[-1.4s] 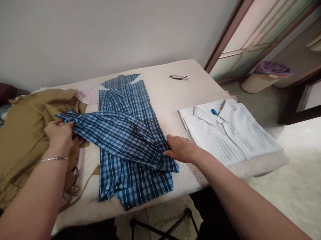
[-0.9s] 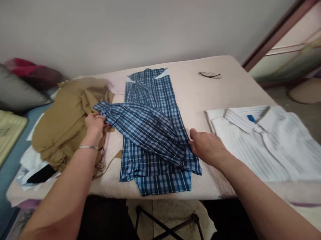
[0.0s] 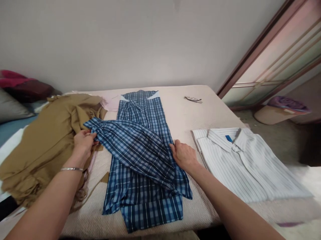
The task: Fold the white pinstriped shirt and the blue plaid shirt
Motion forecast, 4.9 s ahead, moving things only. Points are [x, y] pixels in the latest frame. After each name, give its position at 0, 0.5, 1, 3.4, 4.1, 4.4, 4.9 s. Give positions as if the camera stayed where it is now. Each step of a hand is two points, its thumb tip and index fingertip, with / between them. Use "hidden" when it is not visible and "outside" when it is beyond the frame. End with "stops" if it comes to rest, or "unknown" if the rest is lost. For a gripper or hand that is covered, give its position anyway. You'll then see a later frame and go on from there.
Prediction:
blue plaid shirt: [143, 155] [143, 154] [143, 150] [145, 150] [152, 146] [152, 146] [148, 152]
left hand: [97, 134]/[94, 132] [97, 131]/[94, 131] [97, 133]/[93, 131] [134, 117]/[133, 118] unknown
right hand: [173, 145]/[176, 148] [179, 143]/[179, 147] [181, 175]/[182, 180] [174, 179]/[175, 185] [171, 186]/[171, 180] [171, 184]/[171, 180] [181, 185]/[181, 186]

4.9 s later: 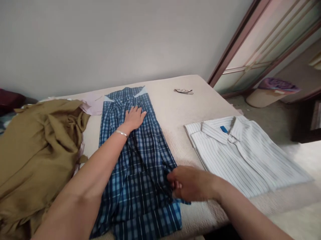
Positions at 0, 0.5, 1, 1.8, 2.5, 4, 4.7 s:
blue plaid shirt: [137, 157] [134, 153] [131, 151] [131, 154] [130, 157] [132, 152] [134, 152]
left hand: [145, 113]/[142, 110] [150, 193]/[153, 175] [166, 222]/[169, 209] [178, 234]/[184, 209] outside/[196, 220] [147, 179]/[149, 162] [148, 181]/[149, 163]
right hand: [175, 191]/[176, 191] [167, 175]/[167, 174] [168, 180]/[169, 180] [167, 172]/[170, 179] [160, 181]/[169, 186] [158, 177]/[159, 173] [174, 178]/[174, 175]

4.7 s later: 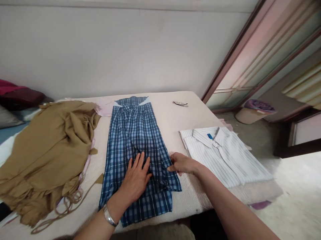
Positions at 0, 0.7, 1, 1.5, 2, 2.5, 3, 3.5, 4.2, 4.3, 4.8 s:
left hand: [148, 172]/[150, 158] [147, 172]/[150, 158] [145, 172]/[150, 160] [151, 174]/[153, 160] [171, 205]/[169, 179] [170, 204]/[169, 179] [167, 188]/[167, 179] [167, 183]/[167, 178] [166, 186]/[167, 179] stops
right hand: [169, 170]/[169, 168] [164, 176]/[166, 176] [158, 172]/[159, 173] [164, 156]/[165, 158] [167, 159]/[167, 160] [166, 164]/[165, 162] [168, 165]/[165, 162] [168, 163]/[164, 160] [167, 165]/[165, 162] stops

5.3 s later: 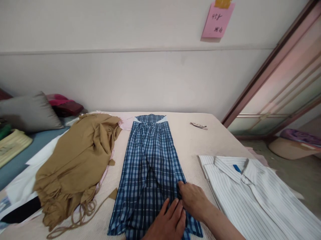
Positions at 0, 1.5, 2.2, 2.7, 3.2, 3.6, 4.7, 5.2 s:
blue plaid shirt: [152, 171] [151, 170] [151, 170] [151, 170] [151, 171] [152, 164] [153, 156] [154, 158]
left hand: [182, 225]/[185, 212] outside/[185, 211] outside/[185, 212] outside/[185, 211] outside/[185, 212] [161, 165]/[161, 154] [135, 122]/[133, 121] [137, 121]/[135, 120]
right hand: [185, 194]/[182, 189] [185, 194]/[182, 189] [185, 195]/[182, 189] [185, 194]/[181, 189] [185, 195]/[181, 189] [177, 159]/[177, 163] unknown

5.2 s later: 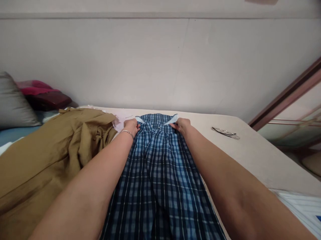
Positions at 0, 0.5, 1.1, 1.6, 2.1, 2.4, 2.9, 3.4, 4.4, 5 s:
blue plaid shirt: [159, 175] [159, 176] [158, 181] [158, 182] [158, 183] [157, 181] [158, 184] [158, 186] [155, 186] [154, 188]
left hand: [138, 120]/[135, 120] [137, 120]/[136, 119] [134, 133]/[129, 130] [136, 136]/[130, 132] [135, 137]/[131, 132] [150, 125]/[145, 123] [149, 144]/[159, 137] [157, 142]/[160, 138] [139, 134]/[136, 135] [133, 131]/[134, 127]
right hand: [174, 121]/[176, 119] [174, 125]/[173, 121] [177, 135]/[182, 139] [167, 149]/[164, 140] [165, 141]/[172, 144] [161, 136]/[160, 135] [166, 144]/[164, 144] [177, 155]/[172, 156] unknown

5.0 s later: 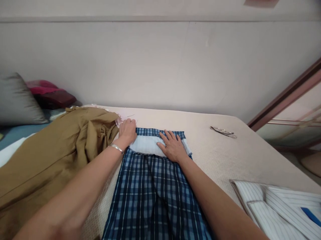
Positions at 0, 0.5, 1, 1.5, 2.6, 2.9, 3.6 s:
blue plaid shirt: [154, 181] [156, 184] [157, 188] [157, 210] outside hidden [158, 218]
left hand: [135, 129]/[136, 125] [154, 146]/[154, 136] [154, 146]/[154, 136] [154, 147]/[153, 137] outside unknown

